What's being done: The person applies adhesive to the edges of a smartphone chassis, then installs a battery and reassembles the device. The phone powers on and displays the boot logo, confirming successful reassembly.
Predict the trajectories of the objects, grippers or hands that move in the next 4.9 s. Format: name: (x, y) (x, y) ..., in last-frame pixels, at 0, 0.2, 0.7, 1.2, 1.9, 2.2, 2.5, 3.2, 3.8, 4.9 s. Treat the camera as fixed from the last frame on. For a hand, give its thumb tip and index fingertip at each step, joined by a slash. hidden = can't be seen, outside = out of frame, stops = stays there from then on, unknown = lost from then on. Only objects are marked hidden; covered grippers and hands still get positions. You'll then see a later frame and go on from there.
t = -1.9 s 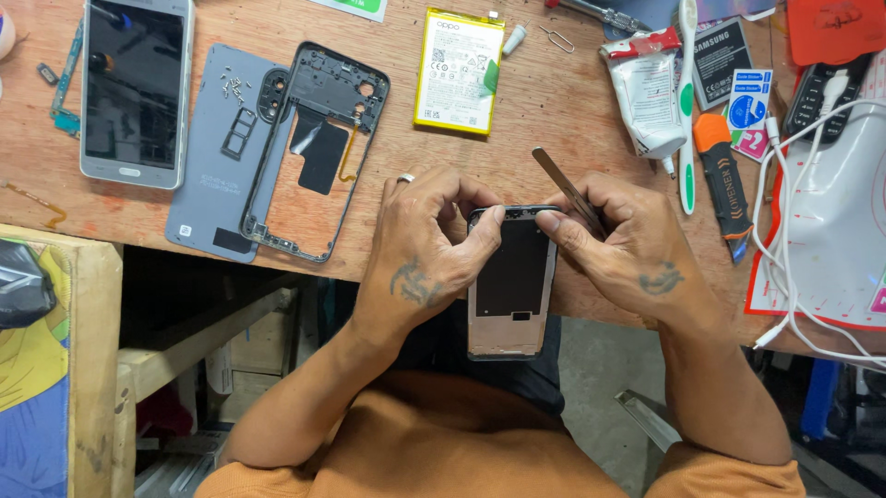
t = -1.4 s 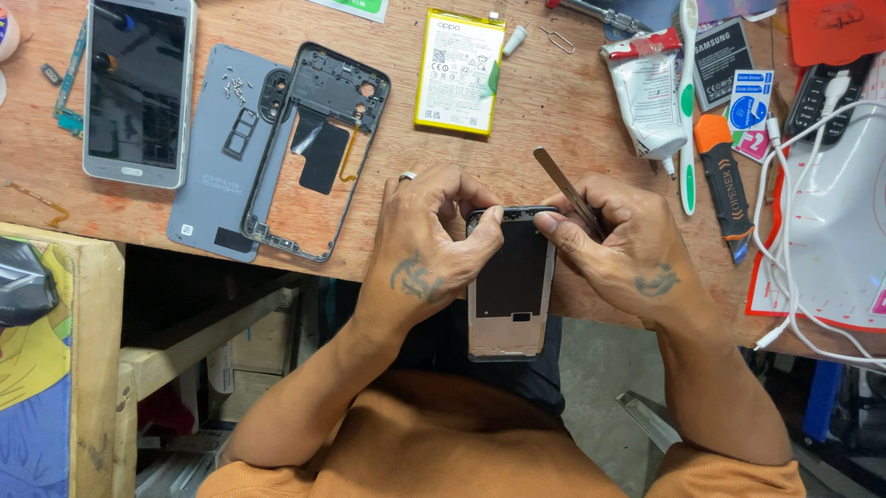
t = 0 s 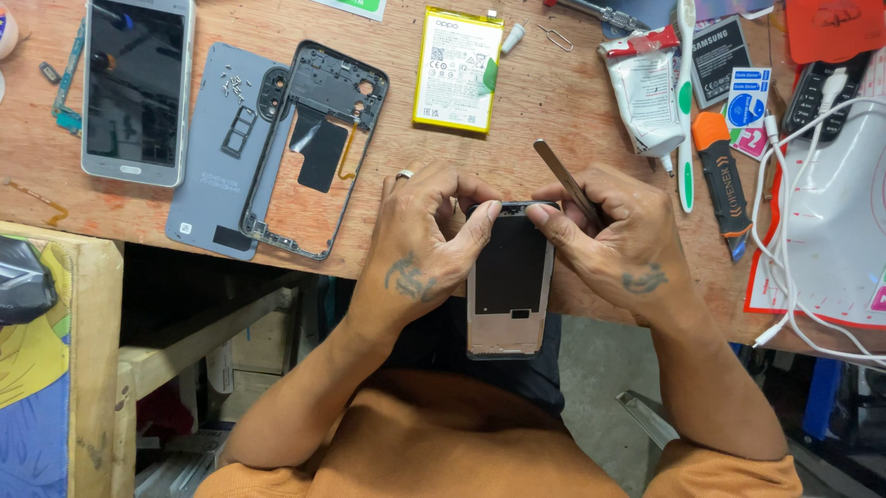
metal tweezers: (570, 185) (569, 183) (570, 179) (568, 178) (570, 177) (569, 180) (568, 181) (578, 172) (608, 150) (545, 281)
left hand: (498, 211)/(488, 204) (500, 215)/(490, 205) (508, 205)/(486, 210) (505, 209)/(484, 211) (506, 206)/(491, 209) (505, 205)/(484, 215) (501, 200)/(483, 211) (485, 217)/(488, 202) (459, 185)/(454, 182) (442, 269)/(427, 260)
right hand: (532, 214)/(544, 201) (534, 212)/(545, 204) (533, 211)/(546, 210) (532, 212)/(543, 208) (534, 211)/(544, 210) (533, 213)/(543, 209) (533, 215)/(542, 214) (563, 202)/(552, 194) (589, 172)/(604, 134) (578, 247)/(600, 245)

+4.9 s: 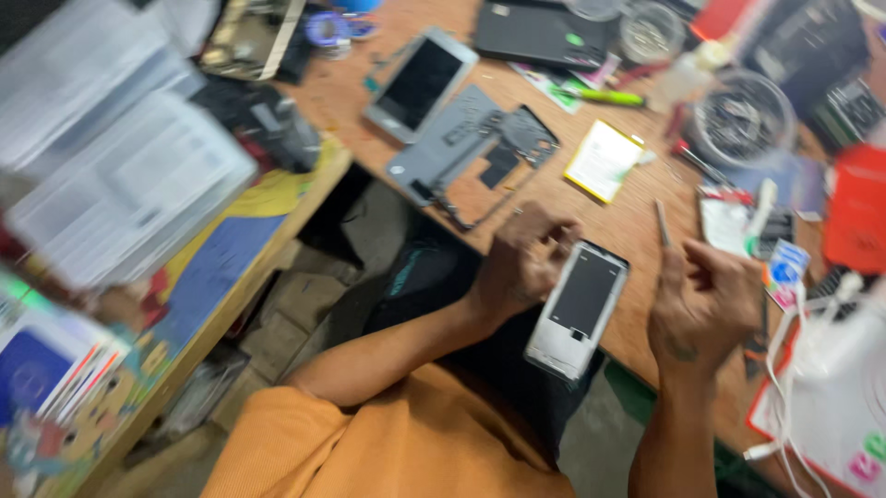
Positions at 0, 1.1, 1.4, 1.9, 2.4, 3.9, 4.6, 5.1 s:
metal tweezers: (664, 238) (768, 196) stops
white and blue Superior LCD box: (48, 367) (48, 367) (85, 221) outside (506, 100) (750, 239) (767, 185) (771, 127)
yellow rubber band: hidden (114, 214) (101, 209) (49, 247) (505, 124) outside hidden hidden
left hand: (581, 230)/(572, 223) (159, 334)/(116, 293) (172, 321)/(127, 281) (113, 336)/(11, 316) (464, 149)/(459, 117) outside (737, 113)/(708, 130) (664, 78)/(657, 121)
right hand: (672, 249)/(690, 249) (242, 280)/(233, 240) (192, 255)/(199, 223) (250, 256)/(255, 220) (533, 228)/(532, 156) (733, 279)/(771, 203) (749, 225)/(759, 179) (817, 187)/(822, 163)

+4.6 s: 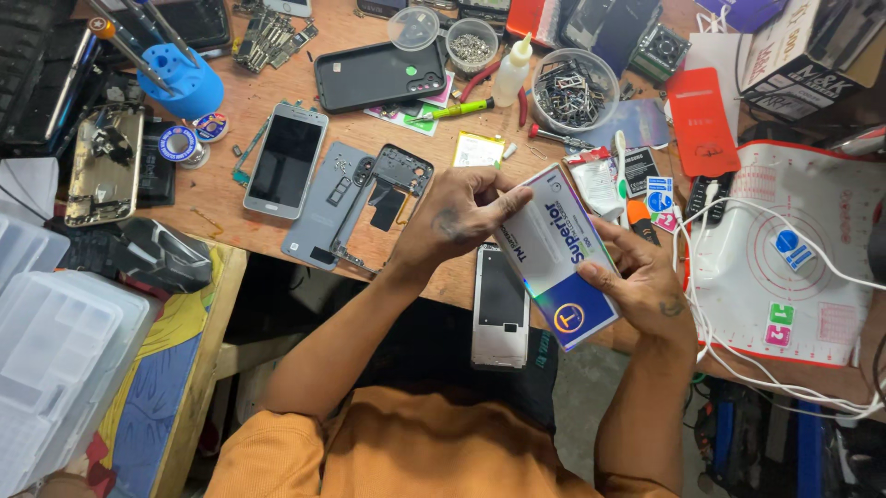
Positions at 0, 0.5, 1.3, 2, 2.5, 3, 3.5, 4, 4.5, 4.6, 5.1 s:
white and blue Superior LCD box: (556, 256) (548, 205) (558, 217) (548, 198) (566, 187) (570, 196) (600, 207) (584, 217) (716, 195) (731, 186) (709, 161)
black replacement screen with green backing: hidden hidden hidden hidden hidden hidden (483, 201) (476, 199) (477, 188) (480, 189) (488, 180)
left hand: (526, 193)/(517, 204) (468, 171)/(478, 202) (468, 213)/(485, 197) (455, 192)/(479, 199) (468, 179)/(473, 183) (484, 191)/(482, 197) (453, 174)/(455, 182) (466, 189)/(465, 186) (438, 178)/(434, 173) (440, 179)/(437, 174) (451, 165)/(447, 166)
right hand: (584, 265)/(589, 218) (629, 219)/(632, 194) (631, 221)/(632, 193) (631, 188)/(647, 149) (668, 169)/(676, 143) (667, 184)/(671, 159) (694, 207)/(690, 181) (665, 224)/(670, 197) (768, 251)/(800, 232) (777, 246)/(811, 235) (718, 220)/(786, 219)

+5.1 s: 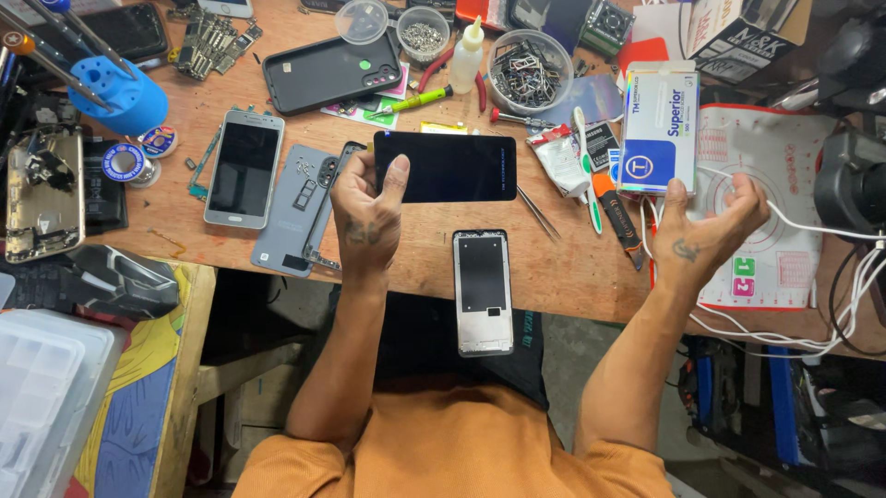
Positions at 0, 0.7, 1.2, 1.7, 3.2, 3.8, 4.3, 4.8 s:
smartphone chassis: (483, 292) (483, 292) (483, 292) (481, 291) (417, 182) (449, 194) (470, 200) (474, 197)
black replacement screen with green backing: (446, 167) (514, 179) (574, 219) (573, 238) (571, 211) (545, 205) (514, 193) (495, 191)
left hand: (406, 156)/(402, 157) (509, 171)/(490, 147) (446, 307)/(437, 307) (468, 302)/(462, 288) (373, 170)/(422, 146) (425, 182)/(436, 156) (467, 203)/(450, 147) (473, 199)/(458, 145)
right hand: (672, 184)/(733, 177) (499, 238)/(559, 160) (546, 257)/(556, 220) (553, 275)/(544, 238) (528, 271)/(560, 204) (514, 257)/(543, 193) (497, 246)/(514, 187) (486, 251)/(500, 190)

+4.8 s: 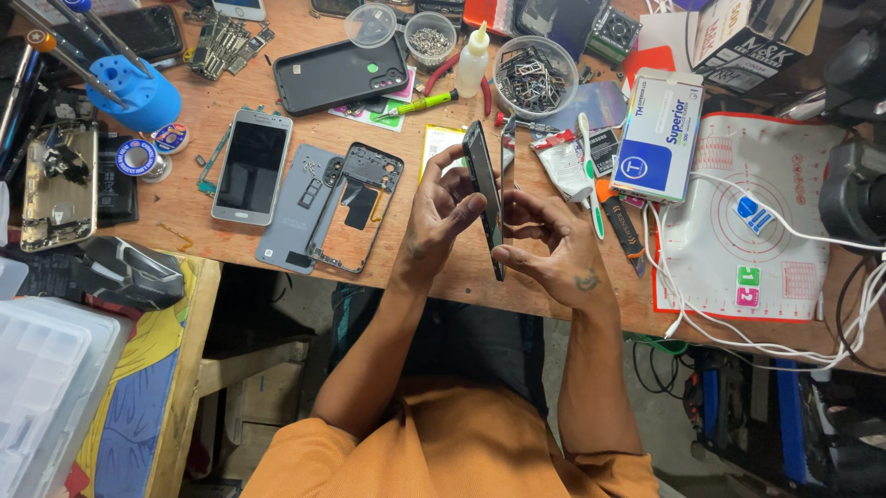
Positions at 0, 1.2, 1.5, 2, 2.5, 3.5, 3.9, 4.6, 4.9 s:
smartphone chassis: (483, 199) (479, 201) (470, 197) (469, 199) (464, 194) (466, 200) (469, 199) (483, 193) (481, 203)
black replacement screen with green backing: (504, 194) (485, 197) (474, 193) (473, 195) (468, 191) (470, 196) (473, 198) hidden hidden
left hand: (480, 202)/(468, 147) (470, 196)/(465, 157) (449, 186)/(453, 154) (446, 180)/(456, 157) (440, 172)/(455, 161) (443, 173)/(466, 157) (461, 181)/(449, 150) (463, 190)/(479, 175) (457, 193)/(480, 192)
right hand: (493, 253)/(509, 193) (492, 254)/(503, 219) (497, 267)/(499, 223) (490, 279)/(500, 226) (498, 249)/(502, 214) (488, 255)/(490, 237) (481, 267)/(502, 226) (498, 250)/(500, 222) (497, 248)/(511, 213)

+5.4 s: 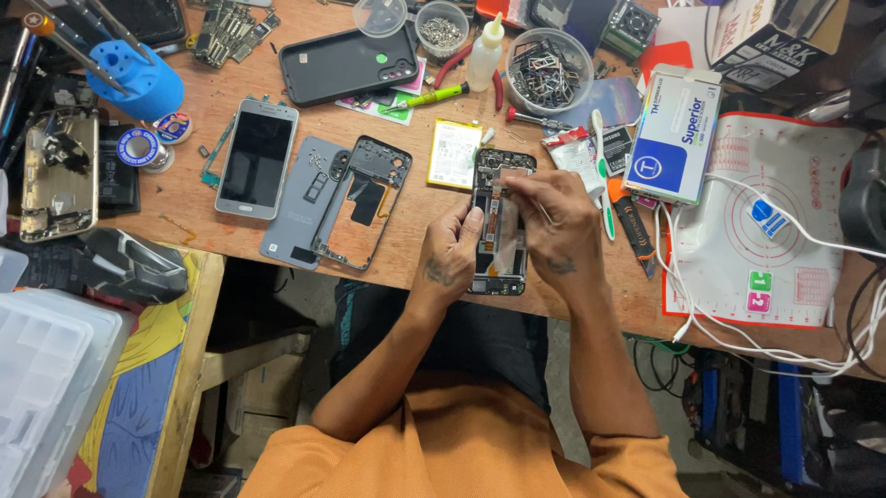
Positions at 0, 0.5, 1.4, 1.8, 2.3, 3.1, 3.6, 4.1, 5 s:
smartphone chassis: (500, 221) (501, 220) (498, 217) (498, 226) (486, 230) (424, 230) (415, 224) (443, 237) (510, 260)
left hand: (479, 208)/(497, 200) (480, 209)/(500, 211) (475, 205)/(495, 203) (478, 216)/(496, 209) (474, 213)/(485, 214) (402, 217)/(422, 214) (394, 211)/(413, 211) (427, 224)/(441, 216) (497, 255)/(505, 236)
right hand: (517, 190)/(508, 173) (519, 216)/(521, 203) (512, 218)/(511, 193) (499, 202)/(501, 188) (494, 220)/(492, 210) outside outside (456, 88)/(460, 70) (521, 249)/(518, 237)

